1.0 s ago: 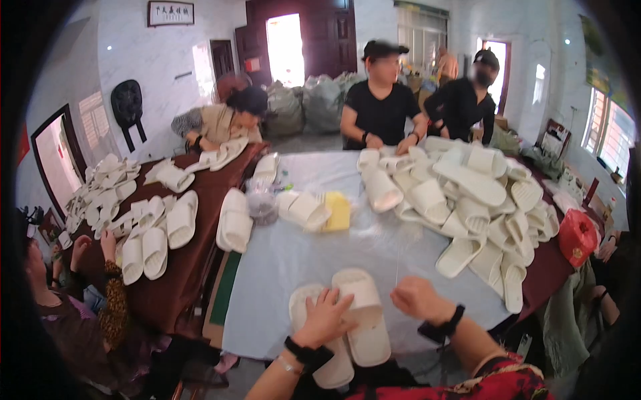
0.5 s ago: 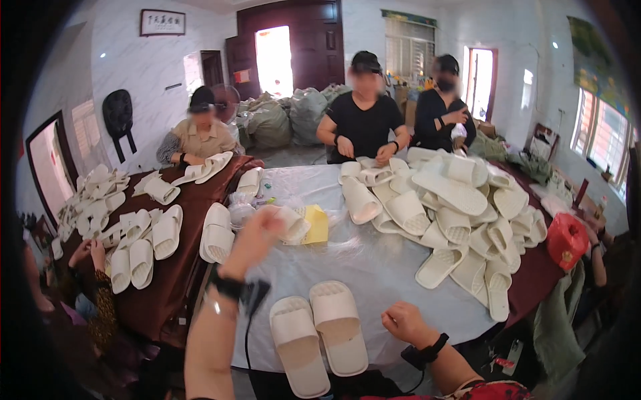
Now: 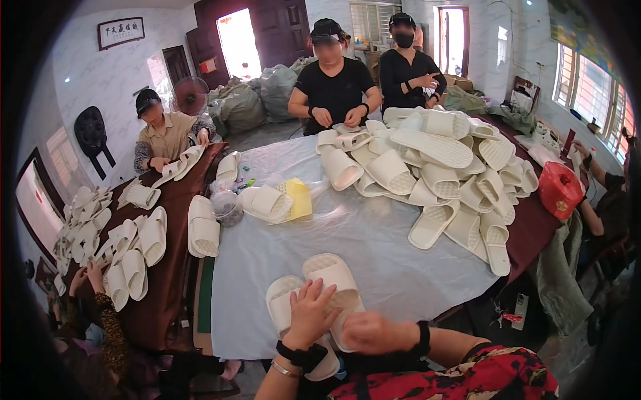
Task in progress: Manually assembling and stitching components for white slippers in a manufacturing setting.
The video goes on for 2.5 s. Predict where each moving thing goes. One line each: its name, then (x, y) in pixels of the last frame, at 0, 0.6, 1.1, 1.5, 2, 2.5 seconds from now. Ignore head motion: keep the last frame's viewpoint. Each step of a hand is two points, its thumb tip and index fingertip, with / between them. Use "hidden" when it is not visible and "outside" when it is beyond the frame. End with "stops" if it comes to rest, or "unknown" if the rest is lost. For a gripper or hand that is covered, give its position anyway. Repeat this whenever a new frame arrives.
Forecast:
thin clear plastic tag fastener: (361, 296) (327, 327) (327, 330) (326, 332) (319, 330) (315, 321)
left hand: (338, 309)/(332, 286) (321, 327)/(330, 315) (340, 347)/(340, 340) (322, 338)/(324, 334) (311, 335)/(309, 333) (291, 304)/(281, 290)
right hand: (345, 339)/(352, 335) (337, 347)/(338, 344) (327, 348)/(328, 341) (336, 337)/(340, 332) (331, 335)/(335, 331) (322, 334)/(327, 330)

